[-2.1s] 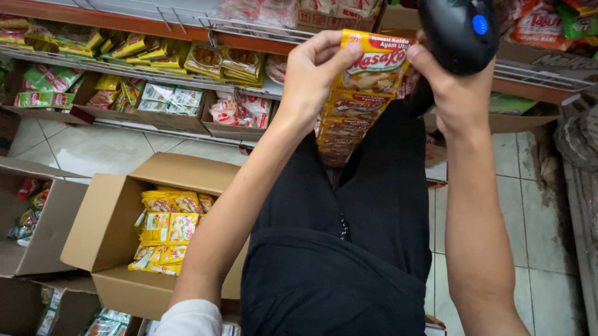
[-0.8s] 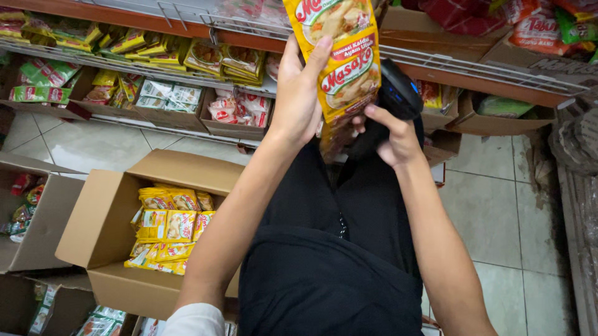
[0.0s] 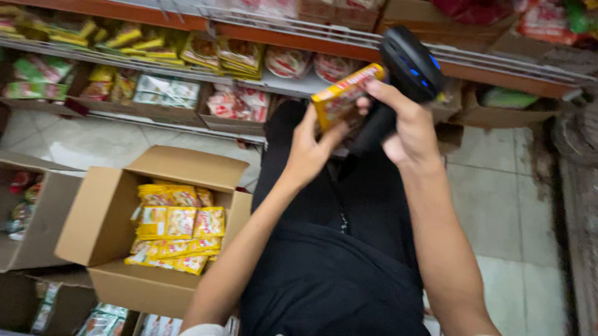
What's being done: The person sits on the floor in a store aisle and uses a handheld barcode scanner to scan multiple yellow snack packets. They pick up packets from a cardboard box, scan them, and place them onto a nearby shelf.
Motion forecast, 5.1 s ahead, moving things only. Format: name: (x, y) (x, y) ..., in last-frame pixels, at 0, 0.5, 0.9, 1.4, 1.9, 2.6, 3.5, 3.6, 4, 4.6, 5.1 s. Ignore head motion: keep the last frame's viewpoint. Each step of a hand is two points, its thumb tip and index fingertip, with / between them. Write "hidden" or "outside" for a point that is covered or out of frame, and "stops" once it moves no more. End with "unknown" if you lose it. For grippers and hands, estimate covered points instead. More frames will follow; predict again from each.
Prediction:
black handheld barcode scanner: (406, 73) (376, 150) (393, 135) (395, 130) (404, 50) hidden hidden hidden outside (211, 151) (239, 169)
strip of yellow Masako packets: (346, 95) (321, 81) (345, 132) (341, 146) (328, 81) hidden hidden hidden hidden hidden hidden
left hand: (339, 124)/(336, 97) (320, 88)/(309, 67) (344, 129)/(327, 106) (332, 137)/(329, 112) (312, 84)/(297, 18) unknown
right hand: (374, 84)/(376, 72) (368, 139)/(365, 138) (381, 134)/(355, 126) (371, 140)/(353, 128) (367, 58)/(356, 35) unknown

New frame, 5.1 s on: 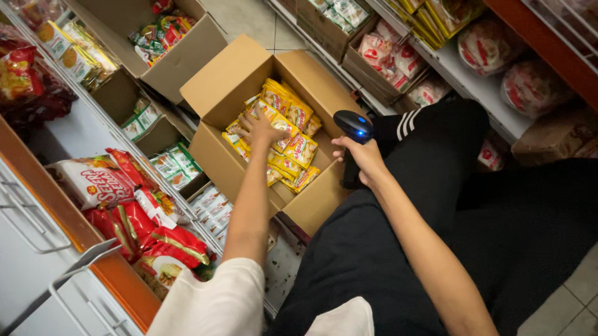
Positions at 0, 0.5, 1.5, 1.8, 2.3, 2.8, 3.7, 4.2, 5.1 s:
black handheld barcode scanner: (353, 133) (350, 131) (358, 124) (375, 116) (380, 113) (376, 112) (407, 86) (439, 89) (471, 74)
strip of yellow Masako packets: (278, 131) (276, 124) (303, 116) (332, 118) (336, 127) (339, 135) (366, 130) (379, 126) (378, 133)
left hand: (288, 136)/(253, 103) (270, 122)/(257, 110) (303, 135)/(298, 116) (325, 140)/(325, 116) (311, 149)/(295, 137) (302, 145)/(287, 131) (300, 147)/(297, 118) (293, 139)/(281, 135) (304, 124)/(303, 110)
right hand: (340, 140)/(340, 138) (338, 139)/(338, 139) (343, 131)/(342, 126) (354, 125)/(359, 121) (360, 127)/(362, 122) (360, 127)/(359, 124) (397, 113)/(386, 97) (420, 106)/(411, 89) (475, 100)/(445, 90)

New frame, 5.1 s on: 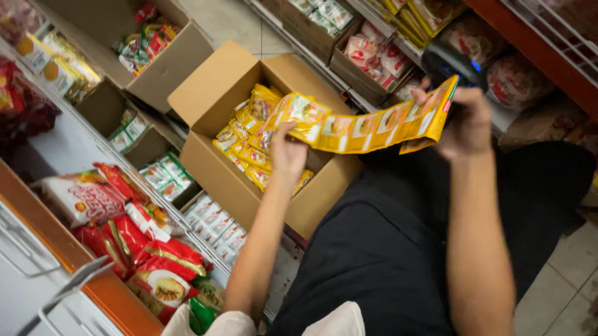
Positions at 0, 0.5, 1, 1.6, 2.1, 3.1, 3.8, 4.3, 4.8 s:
black handheld barcode scanner: (452, 67) (511, 61) (434, 137) (479, 123) outside (580, 146) (594, 147) outside (584, 171)
strip of yellow Masako packets: (366, 129) (436, 141) (426, 211) (431, 201) (459, 187) (442, 186) (438, 186) (453, 187) (425, 177)
left hand: (292, 124)/(291, 111) (445, 214)/(418, 174) (389, 266)/(382, 266) (442, 189)/(440, 158) (486, 152)/(491, 134) (502, 135)/(519, 127) (476, 136)/(492, 131) (479, 150)/(495, 147) (484, 134)/(489, 116)
right hand: (458, 92)/(428, 84) (494, 107)/(481, 91) (441, 186)/(422, 160) (474, 165)/(464, 125) (560, 139)/(563, 110) (527, 159)/(547, 142) (535, 162)/(560, 140) (560, 166)/(591, 136) (543, 183)/(560, 168)

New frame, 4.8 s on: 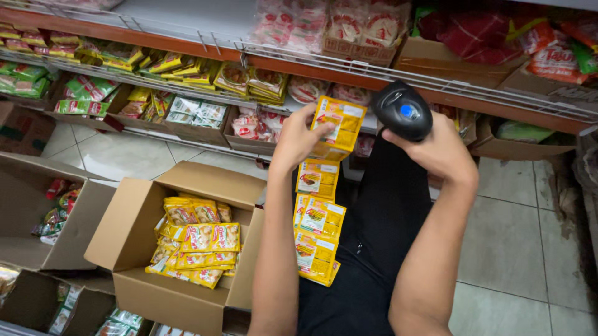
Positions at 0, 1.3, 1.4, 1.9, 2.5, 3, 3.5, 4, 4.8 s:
black handheld barcode scanner: (403, 112) (398, 119) (429, 109) (437, 95) (383, 105) (396, 104) (405, 97) (394, 118) (393, 115)
strip of yellow Masako packets: (320, 182) (320, 182) (322, 181) (322, 173) (323, 178) (325, 170) (322, 176) stops
left hand: (332, 127)/(328, 111) (336, 120)/(330, 104) (335, 118)/(329, 104) (328, 106)/(322, 95) (338, 110)/(329, 100) (342, 102)/(343, 92) (344, 120)/(339, 94) (345, 127)/(332, 92) (348, 123)/(343, 85)
right hand: (384, 137)/(391, 118) (427, 112)/(397, 122) (467, 108)/(418, 103) (473, 98)/(440, 98) (386, 112)/(394, 97) (430, 85)/(393, 100) (439, 84)/(406, 97) (398, 128)/(409, 121) (425, 102)/(384, 111)

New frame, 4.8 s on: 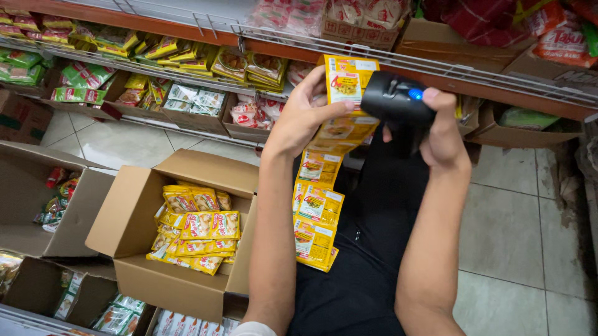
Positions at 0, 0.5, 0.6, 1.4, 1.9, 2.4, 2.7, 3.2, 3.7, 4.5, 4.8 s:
black handheld barcode scanner: (398, 103) (406, 86) (405, 96) (390, 110) (403, 95) (405, 91) (402, 109) (391, 112) (388, 112) (406, 91) (403, 103)
left hand: (351, 109)/(346, 69) (344, 104)/(337, 90) (341, 102)/(334, 88) (341, 96)/(338, 84) (343, 108)/(341, 69) (341, 107)/(340, 89) (333, 96)/(326, 72) (333, 100)/(326, 76) (335, 92)/(335, 74) (347, 106)/(351, 92) (341, 100)/(341, 83)
right hand: (433, 89)/(389, 98) (436, 80)/(409, 89) (423, 93)/(408, 105) (398, 115)/(398, 112) (445, 81)/(392, 84) (446, 79)/(403, 85) (419, 107)/(408, 115) (394, 127)/(401, 114) (396, 121)/(396, 106) (447, 82)/(396, 81) (420, 104)/(405, 107)

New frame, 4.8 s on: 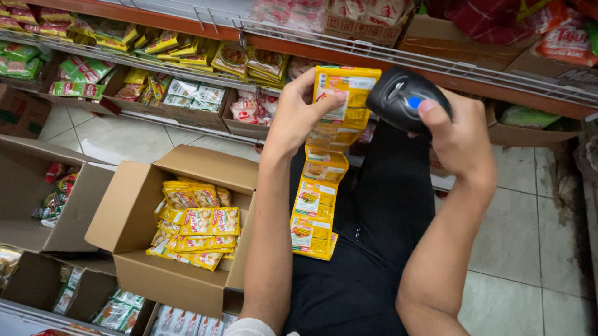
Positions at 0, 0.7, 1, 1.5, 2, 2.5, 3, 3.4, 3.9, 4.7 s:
black handheld barcode scanner: (407, 100) (394, 118) (397, 122) (396, 124) (385, 135) (384, 140) (388, 133) (391, 110) (391, 108) (393, 132)
left hand: (344, 97)/(344, 79) (342, 96)/(340, 77) (343, 96)/(341, 77) (342, 100)/(340, 80) (342, 101)/(340, 80) (341, 101)/(340, 80) (341, 97)/(340, 77) (345, 91)/(348, 59) (345, 100)/(344, 88) (349, 102)/(344, 82)
right hand: (425, 101)/(410, 104) (399, 137)/(405, 111) (402, 141)/(406, 114) (398, 144)/(404, 117) (383, 165)/(391, 120) (381, 171)/(390, 122) (387, 164)/(396, 121) (416, 120)/(387, 109) (393, 121)/(407, 112) (389, 162)/(404, 118)

